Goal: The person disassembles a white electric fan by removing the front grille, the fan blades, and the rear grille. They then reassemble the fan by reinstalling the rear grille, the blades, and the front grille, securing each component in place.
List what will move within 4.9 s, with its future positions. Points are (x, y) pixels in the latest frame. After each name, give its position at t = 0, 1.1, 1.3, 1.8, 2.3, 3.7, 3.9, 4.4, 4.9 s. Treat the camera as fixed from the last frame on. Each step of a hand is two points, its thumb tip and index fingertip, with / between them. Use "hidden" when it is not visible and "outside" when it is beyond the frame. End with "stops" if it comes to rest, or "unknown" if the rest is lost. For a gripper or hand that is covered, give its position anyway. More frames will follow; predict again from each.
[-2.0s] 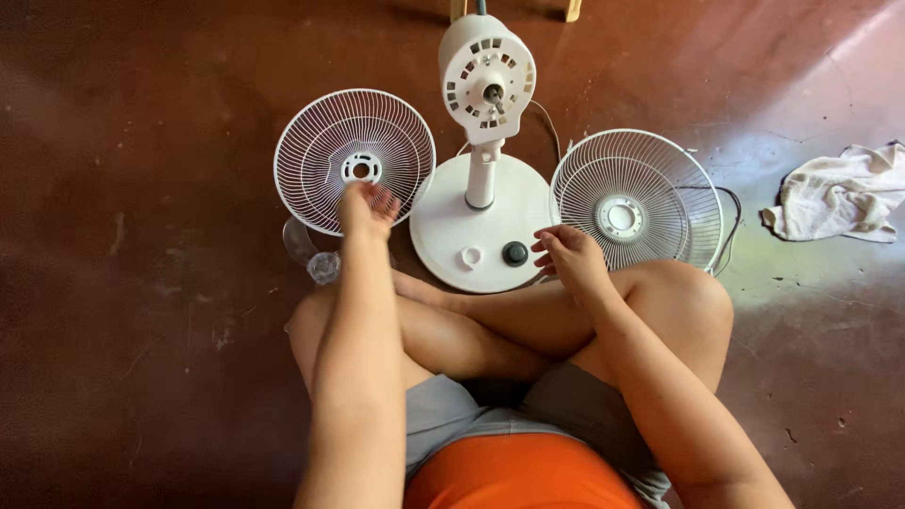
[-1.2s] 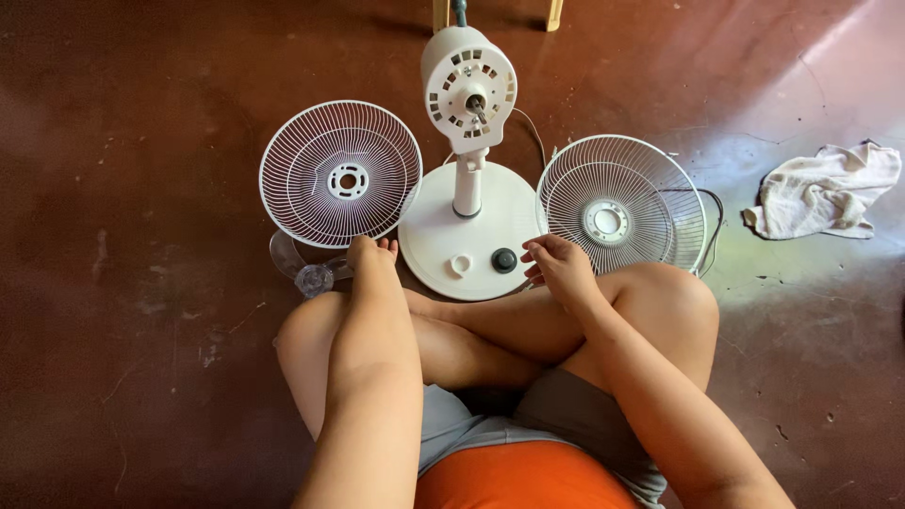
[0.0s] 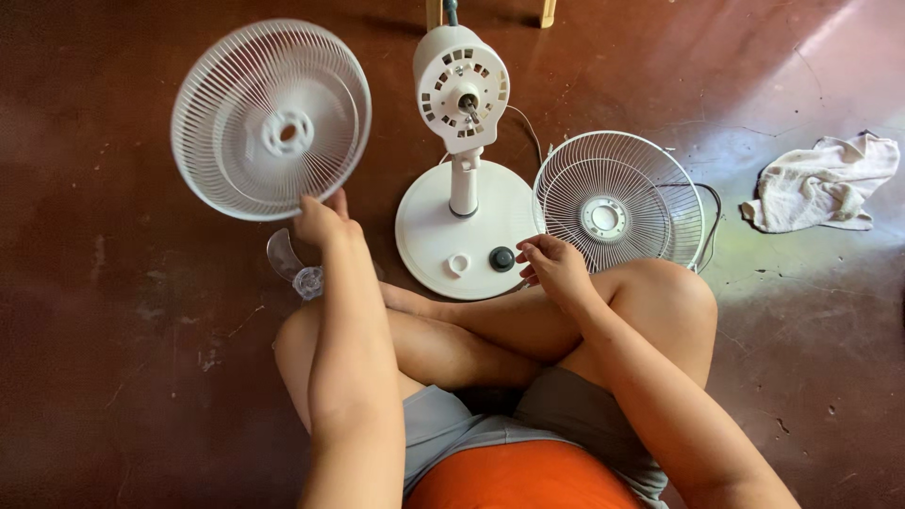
white rear fan grille: (283, 129) (496, 51) (504, 84) (479, 120) (471, 105) (470, 94) stops
white plastic locking nut: (458, 264) (458, 264) (458, 264) (458, 264) (458, 264) hidden hidden hidden (442, 283)
left hand: (305, 199)/(307, 194) (432, 244)/(431, 242) (418, 240)/(417, 231) (327, 166)/(332, 145) (337, 144)/(340, 127) (342, 128)/(343, 110) stops
right hand: (525, 243)/(518, 248) (719, 36)/(692, 34) (700, 68)/(678, 66) (644, 95)/(623, 92) (612, 75)/(595, 72) (460, 284)/(456, 270) (463, 277)/(447, 264) (461, 269)/(450, 258) (446, 302)/(426, 276)

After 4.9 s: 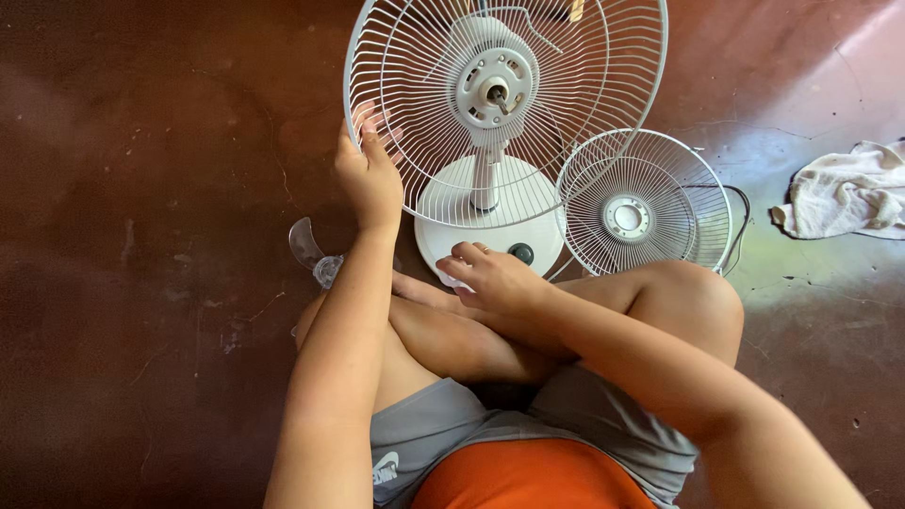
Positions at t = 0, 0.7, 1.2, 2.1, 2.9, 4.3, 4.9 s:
white plastic locking nut: (461, 277) (497, 102) stops
right hand: (464, 296)/(445, 270) (492, 126)/(505, 81) (490, 123)/(499, 79) (481, 118)/(527, 81) (475, 111)/(525, 101) (495, 124)/(501, 76) (494, 130)/(480, 70)

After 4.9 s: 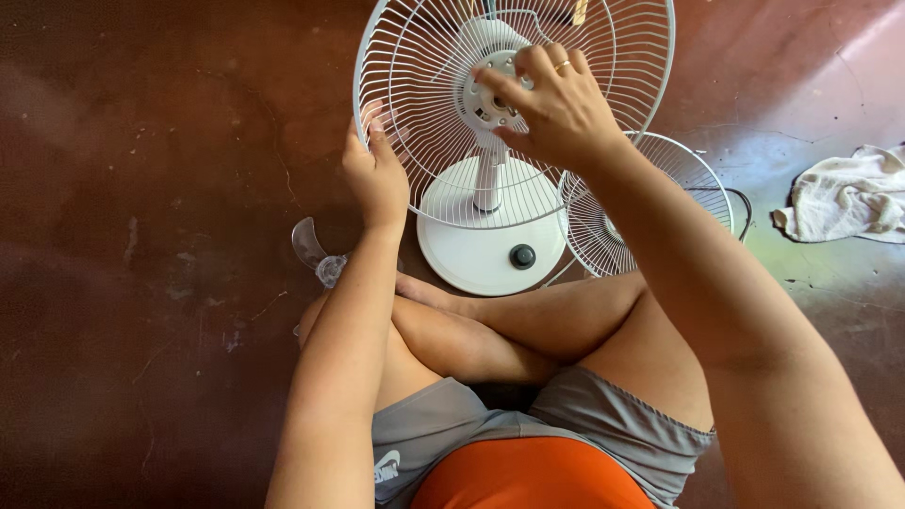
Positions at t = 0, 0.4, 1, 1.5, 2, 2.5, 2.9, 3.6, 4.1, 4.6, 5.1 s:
right hand: (498, 130)/(484, 70) (482, 117)/(518, 77) (508, 133)/(480, 85) (481, 105)/(522, 104) (509, 126)/(482, 88) (480, 113)/(529, 106) (514, 126)/(474, 92) (478, 122)/(527, 63) (498, 123)/(503, 77) (490, 130)/(516, 58) (491, 117)/(514, 69)

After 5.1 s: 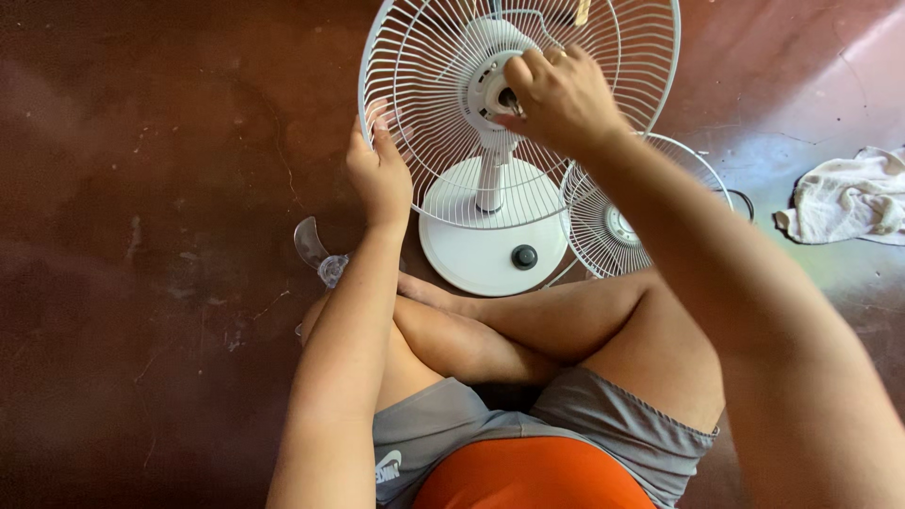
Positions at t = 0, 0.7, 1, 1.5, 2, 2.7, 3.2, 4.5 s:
right hand: (494, 118)/(517, 70) (515, 126)/(476, 88) (501, 125)/(517, 79) (491, 129)/(516, 58) (489, 123)/(526, 84) (515, 122)/(503, 75) (477, 110)/(523, 106) (477, 102)/(523, 103)

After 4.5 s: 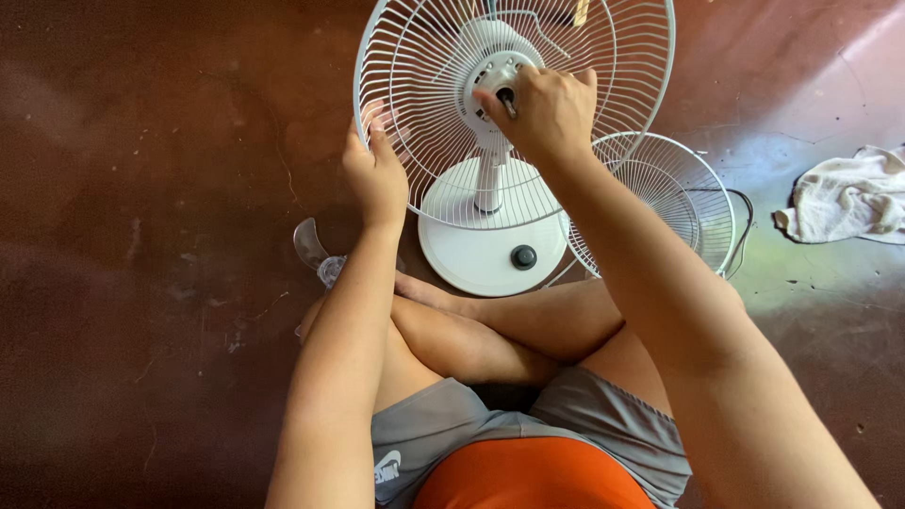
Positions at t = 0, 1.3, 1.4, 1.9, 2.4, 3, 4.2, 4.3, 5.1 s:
left hand: (377, 119)/(376, 96) (377, 121)/(379, 103) (378, 121)/(382, 104) (376, 121)/(380, 104) (378, 121)/(382, 103) (377, 121)/(379, 103) (317, 145)/(326, 137) (302, 172)/(299, 166) (331, 303)/(325, 283)
right hand: (475, 101)/(521, 102) (494, 127)/(521, 59) (508, 130)/(504, 66) (475, 118)/(523, 92) (509, 123)/(514, 59) (490, 126)/(526, 82) (609, 148)/(600, 157) stops

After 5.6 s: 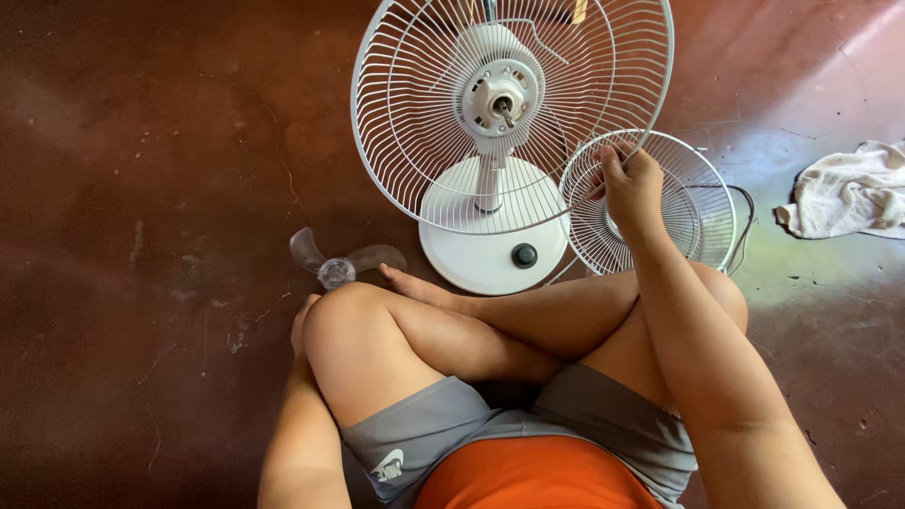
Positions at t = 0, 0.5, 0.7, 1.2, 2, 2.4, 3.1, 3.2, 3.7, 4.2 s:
clear plastic fan blades: (335, 274) (182, 202) (252, 160) (458, 178) (555, 225) (556, 237) (565, 239) (565, 230) (519, 137) (508, 127)
left hand: (340, 309)/(325, 299) (248, 240)/(211, 241) (307, 218)/(263, 207) (440, 232)/(407, 205) (504, 264)/(497, 214) (513, 142)/(512, 111) (509, 135)/(513, 105) (497, 121)/(489, 89) (322, 131)/(307, 100) (346, 126)/(345, 95)
right hand: (605, 148)/(595, 161) (604, 149)/(595, 162) (603, 152)/(596, 162) (659, 161)/(666, 135) (554, 241)/(562, 231) (560, 251)/(557, 236) (568, 250)/(562, 235) (571, 242)/(563, 223) (527, 151)/(526, 133) (517, 140)/(514, 125)

